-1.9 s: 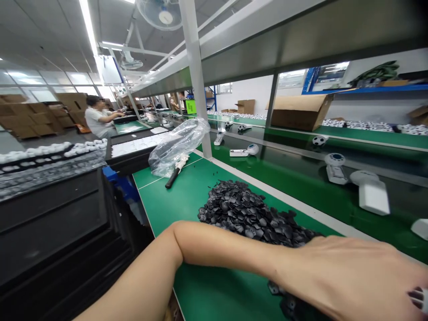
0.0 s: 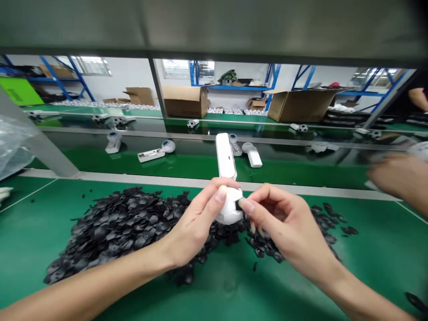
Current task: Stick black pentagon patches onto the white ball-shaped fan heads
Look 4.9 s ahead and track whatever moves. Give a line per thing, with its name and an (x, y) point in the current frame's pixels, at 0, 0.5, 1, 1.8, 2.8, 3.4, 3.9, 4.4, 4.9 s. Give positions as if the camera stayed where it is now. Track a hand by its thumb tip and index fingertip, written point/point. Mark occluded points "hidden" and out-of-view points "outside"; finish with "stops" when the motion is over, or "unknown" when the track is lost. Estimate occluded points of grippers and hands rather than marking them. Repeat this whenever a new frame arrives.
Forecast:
white ball-head handheld fan: (227, 183) (222, 182) (226, 190) (231, 190) (211, 178) (201, 186) (203, 177) (205, 167) (206, 166)
black pentagon patch: (239, 204) (233, 213) (233, 219) (234, 228) hidden hidden hidden hidden hidden
left hand: (228, 186)/(239, 193) (245, 218)/(235, 200) (245, 229)/(237, 214) (251, 231)/(240, 215) (188, 164)/(209, 172) (196, 167)/(211, 175) unknown
right hand: (240, 201)/(249, 217) (228, 216)/(232, 229) (226, 231)/(234, 186) (221, 262)/(215, 198) unknown

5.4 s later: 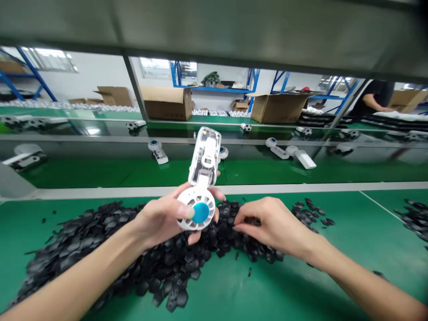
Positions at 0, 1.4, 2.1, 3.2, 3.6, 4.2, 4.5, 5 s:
white ball-head handheld fan: (201, 183) (207, 184) (224, 189) (220, 190) (214, 192) (190, 168) (163, 153) (128, 146)
black pentagon patch: hidden (257, 258) (238, 215) hidden hidden hidden hidden hidden
left hand: (195, 216)/(219, 190) (210, 220)/(224, 193) (240, 238)/(230, 200) (237, 218)/(221, 206) (228, 226)/(223, 213) (202, 188)/(207, 183) (167, 152)/(171, 160) (152, 168)/(154, 163)
right hand: (237, 231)/(236, 233) (296, 272)/(265, 276) (236, 220)/(236, 217) (231, 227)/(253, 219) (218, 257)/(206, 201) (243, 197)/(224, 188) (231, 164)/(230, 173) (216, 160)/(220, 156)

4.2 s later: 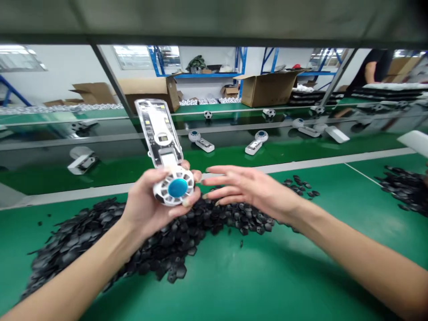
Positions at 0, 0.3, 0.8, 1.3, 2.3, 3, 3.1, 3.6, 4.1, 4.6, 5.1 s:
white ball-head handheld fan: (167, 156) (131, 146) (87, 129) (146, 258) outside outside outside outside outside (190, 163) (205, 166)
white ball-head handheld fan: (82, 160) (82, 160) (82, 160) (82, 160) (82, 160) (82, 160) (82, 160) (82, 160) (82, 160) (82, 160) (163, 156)
black pentagon patch: hidden hidden hidden hidden (243, 295) (221, 295) (219, 296) hidden hidden hidden hidden
left hand: (179, 173)/(189, 170) (152, 146)/(157, 154) (135, 162)/(138, 158) (168, 230)/(166, 212) (226, 300)/(230, 286) (241, 312)/(227, 287) (243, 308)/(227, 287) (216, 253)/(218, 294) (218, 257)/(226, 297) (185, 154)/(181, 156) (178, 144)/(172, 142)
right hand: (221, 178)/(207, 173) (217, 151)/(218, 160) (207, 150)/(210, 146) (216, 197)/(223, 200) (256, 299)/(246, 309) (220, 295)/(226, 298) (219, 296)/(227, 300) (215, 315)/(234, 286) (207, 312)/(234, 280) (226, 236)/(240, 255) (240, 211)/(244, 221)

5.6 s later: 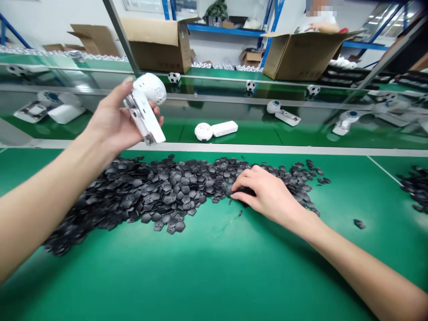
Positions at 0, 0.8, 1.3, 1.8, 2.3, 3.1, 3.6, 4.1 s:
white ball-head handheld fan: (146, 107) (174, 196) (192, 212) (207, 233) (203, 236) (199, 244) (194, 228) (191, 221)
black pentagon patch: hidden (230, 218) (238, 197) (231, 227) hidden hidden (203, 229) (198, 207)
left hand: (137, 79)/(149, 98) (199, 180)/(196, 170) (186, 172)/(203, 175) (225, 208)/(222, 187) (243, 230)/(223, 201) (254, 258)/(235, 228) (234, 215)/(210, 192) (226, 204)/(201, 180)
right hand: (234, 194)/(233, 192) (248, 222)/(242, 235) (236, 199)/(243, 204) (229, 229)/(244, 245) (245, 246)/(242, 282) outside/(194, 200) (254, 179)/(251, 177) (256, 174)/(252, 177)

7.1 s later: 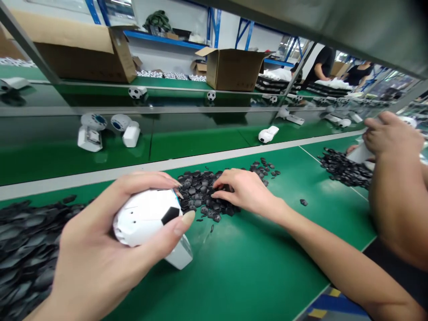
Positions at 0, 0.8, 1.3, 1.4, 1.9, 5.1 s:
white ball-head handheld fan: (154, 223) (155, 236) (156, 243) (157, 245) (135, 265) outside
black pentagon patch: (171, 215) (154, 198) (146, 190) (144, 188) (130, 206) hidden
right hand: (214, 193)/(215, 190) (213, 198)/(213, 199) (207, 194)/(209, 197) (207, 194)/(202, 195) (199, 201)/(209, 205) unknown

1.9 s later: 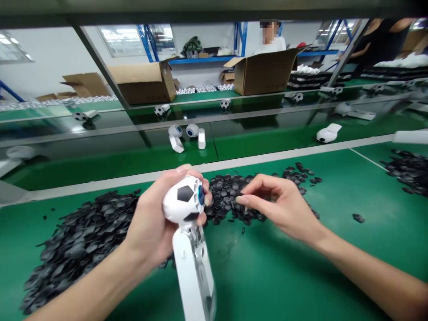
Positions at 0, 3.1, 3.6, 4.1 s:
white ball-head handheld fan: (190, 236) outside outside outside
left hand: (192, 166)/(202, 182) (30, 312)/outside (31, 306)/outside (36, 302)/(19, 318)

